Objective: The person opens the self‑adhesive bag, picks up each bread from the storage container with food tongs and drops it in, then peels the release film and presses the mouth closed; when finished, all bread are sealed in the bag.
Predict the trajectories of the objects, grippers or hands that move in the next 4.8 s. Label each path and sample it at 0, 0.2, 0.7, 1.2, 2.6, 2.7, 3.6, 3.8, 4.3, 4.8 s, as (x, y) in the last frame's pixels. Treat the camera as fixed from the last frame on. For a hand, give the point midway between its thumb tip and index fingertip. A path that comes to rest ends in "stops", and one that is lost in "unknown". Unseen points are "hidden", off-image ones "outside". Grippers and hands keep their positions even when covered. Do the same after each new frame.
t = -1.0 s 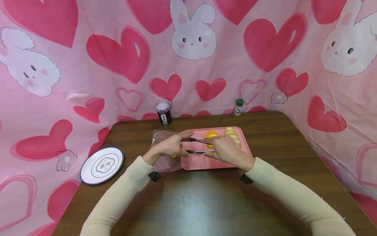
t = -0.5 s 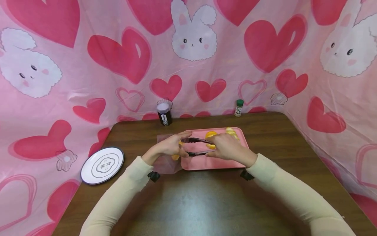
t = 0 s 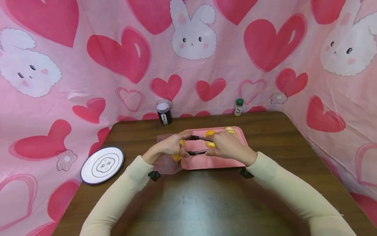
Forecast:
black-tipped metal tongs: (204, 146) (204, 146) (204, 146) (206, 147) (197, 144) (197, 144) (195, 146) (196, 145) (206, 143) (218, 138)
small golden croissant: (178, 152) (179, 152) (179, 153) (180, 153) (166, 139) (165, 139) (164, 154) stops
left hand: (191, 145) (192, 145) (191, 144) (191, 145) (194, 144) (194, 143) (185, 142) (184, 141) (181, 139) (180, 140)
right hand: (208, 150) (207, 150) (206, 151) (209, 152) (195, 147) (194, 148) (195, 148) (197, 148) (209, 145) (223, 140)

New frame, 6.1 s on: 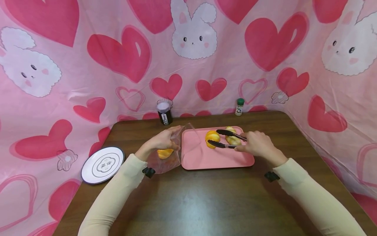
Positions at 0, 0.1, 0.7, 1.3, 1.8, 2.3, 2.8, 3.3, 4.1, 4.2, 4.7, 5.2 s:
black-tipped metal tongs: (233, 140) (232, 142) (233, 141) (233, 133) (222, 133) (217, 140) (211, 141) (204, 146) (198, 146) stops
round orange-yellow bun: (213, 139) (213, 139) (212, 139) (207, 127) (193, 128) (189, 138) (186, 142) (182, 149) (175, 153) stops
left hand: (181, 138) (181, 138) (180, 139) (182, 138) (182, 138) (181, 137) (182, 138) (186, 139) (186, 137) (185, 136) (186, 136) (188, 135)
right hand: (238, 143) (238, 143) (238, 143) (239, 136) (229, 137) (224, 142) (217, 145) (209, 148) (203, 149) stops

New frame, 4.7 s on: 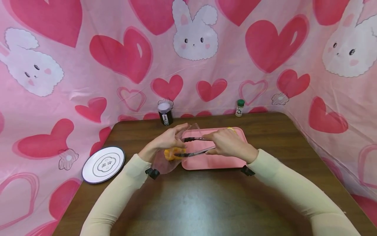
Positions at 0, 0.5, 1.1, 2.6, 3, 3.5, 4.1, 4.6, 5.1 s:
black-tipped metal tongs: (199, 146) (196, 146) (200, 145) (212, 140) (227, 136) (245, 139) (251, 144) (253, 147) (254, 148)
right hand: (204, 149) (201, 148) (205, 148) (216, 142) (233, 138) (251, 142) (257, 151) (258, 154) (259, 154)

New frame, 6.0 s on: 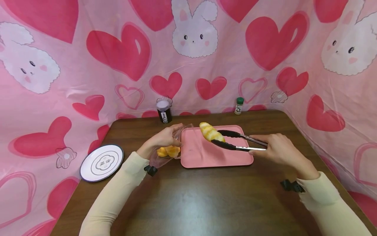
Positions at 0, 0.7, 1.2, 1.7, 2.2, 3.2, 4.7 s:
black-tipped metal tongs: (243, 143) (236, 145) (230, 145) (221, 143) (218, 143) (212, 142) (213, 142)
long pale striped bread roll: (211, 134) (202, 142) (198, 144) (192, 144) (189, 145) (184, 144) (186, 151)
right hand: (251, 146) (244, 147) (238, 147) (228, 144) (224, 144) (217, 143) (219, 142)

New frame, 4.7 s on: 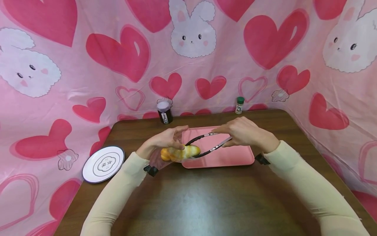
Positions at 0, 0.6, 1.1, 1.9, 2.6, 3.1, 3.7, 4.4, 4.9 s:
long pale striped bread roll: (185, 151) (184, 151) (184, 148) (187, 149) (182, 148) (180, 149) (182, 151) (176, 151) (175, 152)
right hand: (218, 142) (216, 141) (219, 141) (219, 138) (214, 136) (211, 138) (217, 140) (212, 139) (211, 140)

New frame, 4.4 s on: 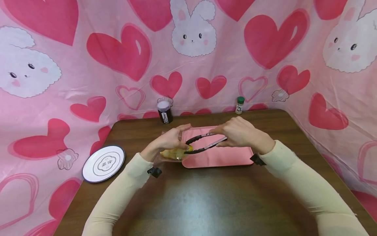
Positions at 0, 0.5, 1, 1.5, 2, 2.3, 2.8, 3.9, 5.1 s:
clear plastic bag: (170, 150) (169, 149) (169, 147) (168, 148) (168, 147) (166, 144) (168, 148) (169, 146) (166, 140)
black-tipped metal tongs: (209, 141) (209, 141) (210, 141) (205, 140) (205, 141) (204, 141) (209, 138) (253, 125) (268, 135)
long pale striped bread roll: (178, 153) (177, 153) (176, 151) (170, 152) (171, 152) (170, 152) (170, 153) (169, 153) (166, 148)
left hand: (190, 137) (187, 135) (185, 133) (189, 135) (189, 133) (190, 133) (183, 132) (181, 131) (166, 123)
right hand: (214, 141) (213, 142) (215, 141) (211, 141) (211, 142) (209, 142) (215, 139) (260, 129) (275, 143)

